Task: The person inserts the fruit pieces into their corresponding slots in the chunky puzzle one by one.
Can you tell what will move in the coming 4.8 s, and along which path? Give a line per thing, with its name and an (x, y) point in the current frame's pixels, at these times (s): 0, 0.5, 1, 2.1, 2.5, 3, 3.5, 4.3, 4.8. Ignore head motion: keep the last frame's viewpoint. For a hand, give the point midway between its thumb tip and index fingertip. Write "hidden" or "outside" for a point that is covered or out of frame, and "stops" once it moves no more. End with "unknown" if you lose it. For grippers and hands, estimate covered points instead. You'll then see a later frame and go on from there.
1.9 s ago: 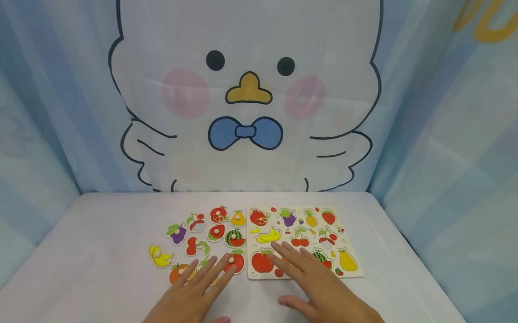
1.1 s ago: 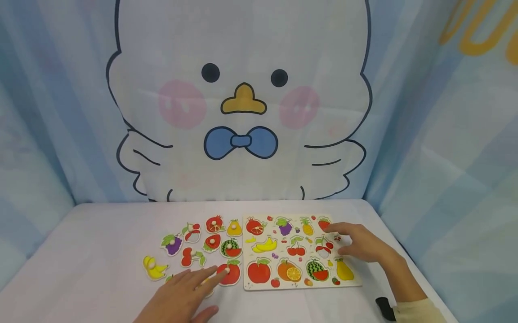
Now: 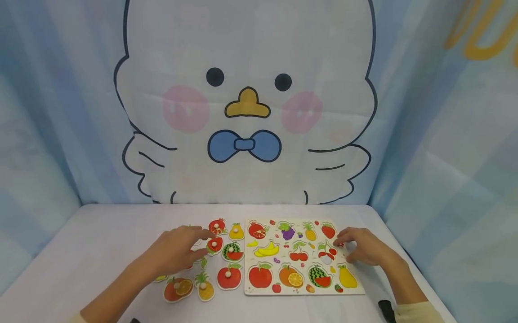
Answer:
red pomegranate puzzle piece: (217, 226) (217, 226) (217, 226) (217, 226) (218, 224) (231, 224) (247, 228) (257, 232) (258, 231)
left hand: (214, 246) (218, 226) (225, 227) (221, 225) (222, 223) (235, 222) (250, 225) (262, 228) (262, 229)

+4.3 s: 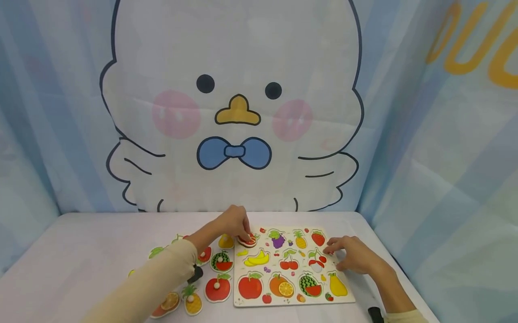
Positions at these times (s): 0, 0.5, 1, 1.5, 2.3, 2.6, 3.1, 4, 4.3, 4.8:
left hand: (252, 236) (252, 236) (252, 237) (251, 238) (242, 239) (228, 242) (200, 249) (170, 252) (164, 252) (159, 255)

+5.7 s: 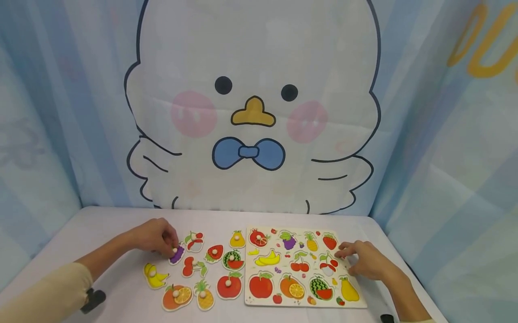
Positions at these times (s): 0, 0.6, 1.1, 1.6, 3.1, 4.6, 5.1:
purple grape puzzle piece: (175, 253) (175, 253) (175, 251) (182, 244) (225, 238) (264, 239) (271, 240)
left hand: (179, 250) (179, 250) (178, 248) (187, 241) (228, 236) (266, 236) (273, 236)

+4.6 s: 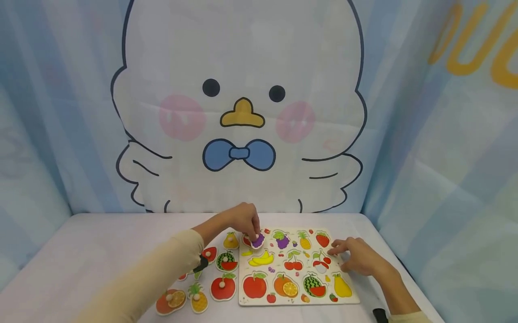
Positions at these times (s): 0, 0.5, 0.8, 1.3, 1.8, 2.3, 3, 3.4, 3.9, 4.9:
purple grape puzzle piece: (257, 240) (264, 240) (269, 239) (276, 239) (280, 241) stops
left hand: (260, 236) (266, 236) (271, 236) (278, 236) (282, 237) (285, 237) (285, 238) (283, 238) (281, 243) (250, 244)

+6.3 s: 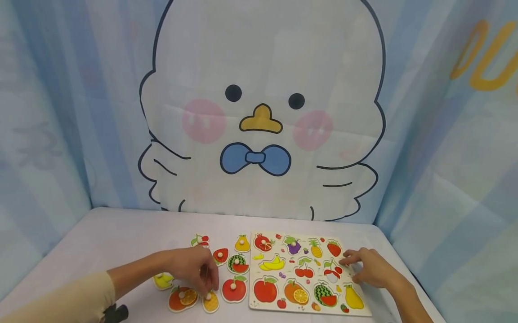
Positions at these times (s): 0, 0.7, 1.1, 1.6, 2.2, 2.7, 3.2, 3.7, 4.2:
yellow pineapple puzzle piece: (210, 301) (210, 301) (210, 301) (210, 301) (210, 299) (218, 291) (230, 288) (243, 283) (260, 278)
left hand: (215, 290) (213, 294) (213, 294) (214, 293) (214, 291) (222, 284) (235, 281) (247, 277) (263, 273)

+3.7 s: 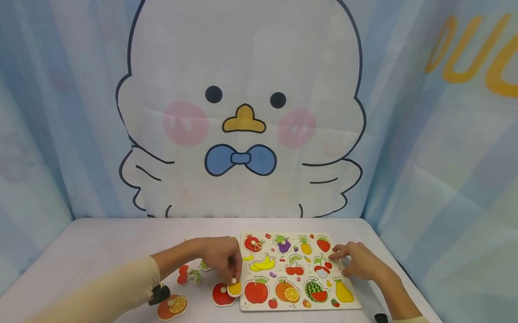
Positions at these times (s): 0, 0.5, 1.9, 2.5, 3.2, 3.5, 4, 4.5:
yellow pineapple puzzle piece: (234, 285) (251, 279) (292, 258) (301, 248) (302, 245) (304, 246) stops
left hand: (237, 279) (253, 274) (293, 253) (302, 244) (304, 242) stops

